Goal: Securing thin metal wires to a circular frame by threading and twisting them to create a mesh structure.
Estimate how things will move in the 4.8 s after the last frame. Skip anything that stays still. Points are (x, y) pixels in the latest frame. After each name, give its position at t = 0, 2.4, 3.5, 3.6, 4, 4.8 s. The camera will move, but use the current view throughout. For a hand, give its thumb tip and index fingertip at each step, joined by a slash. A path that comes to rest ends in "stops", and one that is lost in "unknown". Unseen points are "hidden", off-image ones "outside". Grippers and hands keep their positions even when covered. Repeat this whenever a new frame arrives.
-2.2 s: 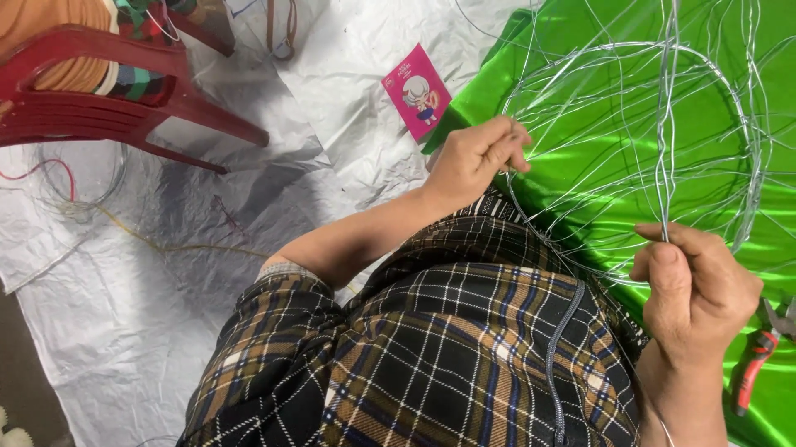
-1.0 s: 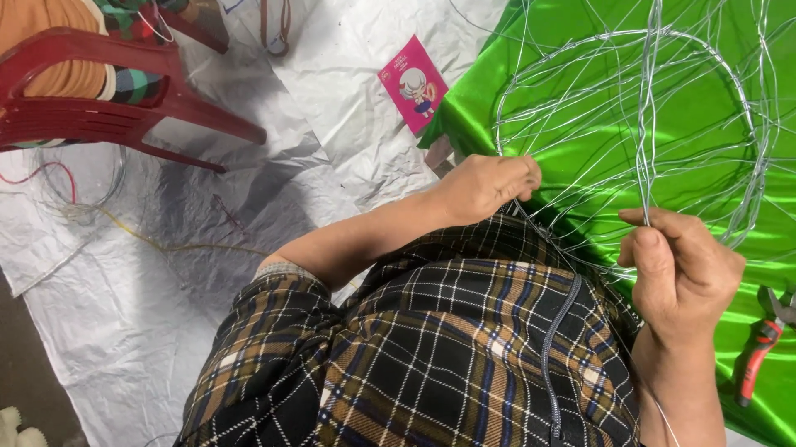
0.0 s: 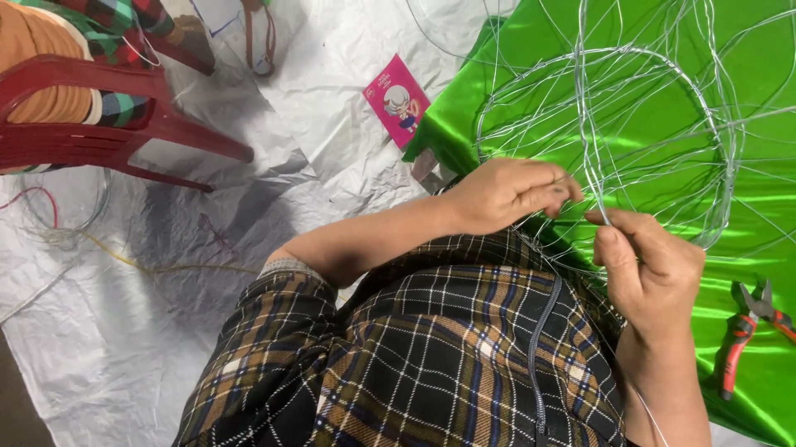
circular silver wire frame with thin wire strands: (603, 155) (651, 132) (651, 119) (658, 118) stops
left hand: (560, 198)/(570, 199) (608, 173)/(623, 174) (594, 172)/(608, 175) (594, 173)/(606, 176) (589, 177)/(598, 180) (595, 188)/(599, 196)
right hand: (603, 231)/(593, 219) (780, 434)/(745, 349) (686, 177)/(681, 119) (693, 179)/(679, 121) (697, 174)/(669, 127) (703, 201)/(645, 163)

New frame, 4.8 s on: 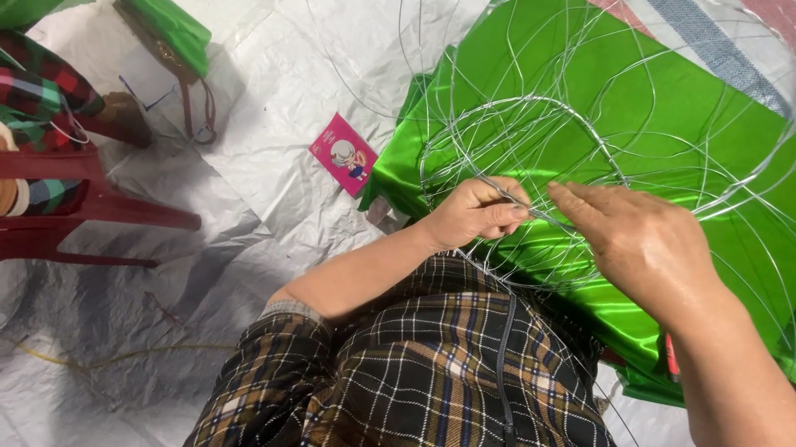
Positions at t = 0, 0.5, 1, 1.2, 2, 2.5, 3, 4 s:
circular silver wire frame with thin wire strands: (560, 155) (551, 154) (532, 160) (537, 158) (557, 160) (544, 161) (541, 162) (532, 168)
left hand: (522, 213)/(526, 219) (522, 221)/(541, 210) (519, 210)/(533, 204) (521, 203)/(540, 193) (498, 195)/(506, 192) (509, 189)/(521, 185) (510, 187)/(517, 190) (521, 216)/(536, 231)
right hand: (604, 213)/(555, 189) (612, 224)/(558, 199) (565, 276)/(587, 290) (538, 257)/(578, 206) (587, 176)/(560, 166) (534, 217)/(527, 210) (521, 236)/(520, 216) (546, 198)/(535, 191)

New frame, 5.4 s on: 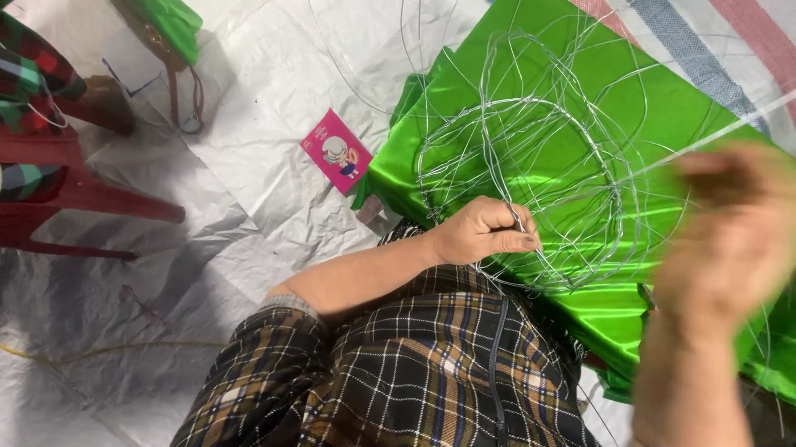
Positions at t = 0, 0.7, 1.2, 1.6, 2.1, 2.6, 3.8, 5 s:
circular silver wire frame with thin wire strands: (532, 174) (538, 176) (535, 176) (538, 168) (530, 165) (523, 160) (531, 157) (533, 160)
left hand: (531, 246)/(530, 249) (525, 256)/(518, 258) (521, 241)/(523, 236) (518, 205)/(519, 190) (521, 206)/(519, 197) (500, 190)/(505, 192) (506, 189)/(504, 192) (499, 199)/(508, 191)
right hand: (742, 216)/(719, 171) (667, 207)/(652, 149) (648, 230)/(683, 199) (757, 235)/(723, 251) (621, 220)/(660, 181) (516, 211)/(521, 167) (559, 85)/(524, 80) (532, 254)/(539, 203)

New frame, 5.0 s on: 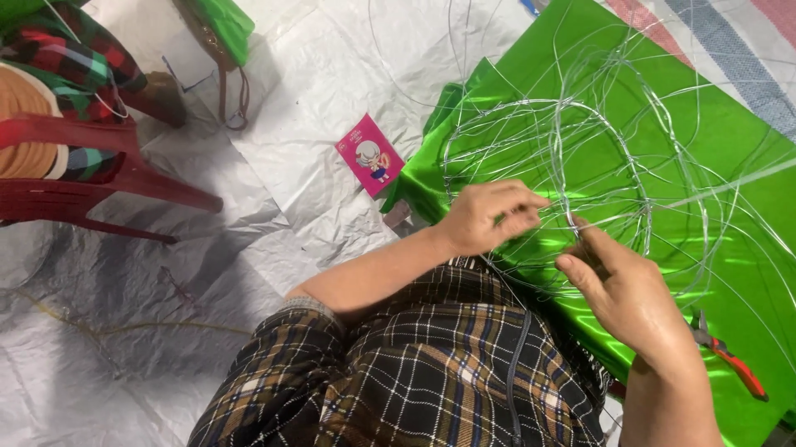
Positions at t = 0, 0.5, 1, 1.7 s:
circular silver wire frame with thin wire strands: (570, 174) (563, 178) (549, 182) (550, 181)
left hand: (532, 211)/(541, 203) (477, 167)/(481, 160) (480, 162)/(490, 149) (483, 155)/(492, 159)
right hand: (562, 269)/(573, 218) (571, 252)/(567, 216) (571, 245)/(561, 225) (571, 251)/(556, 238)

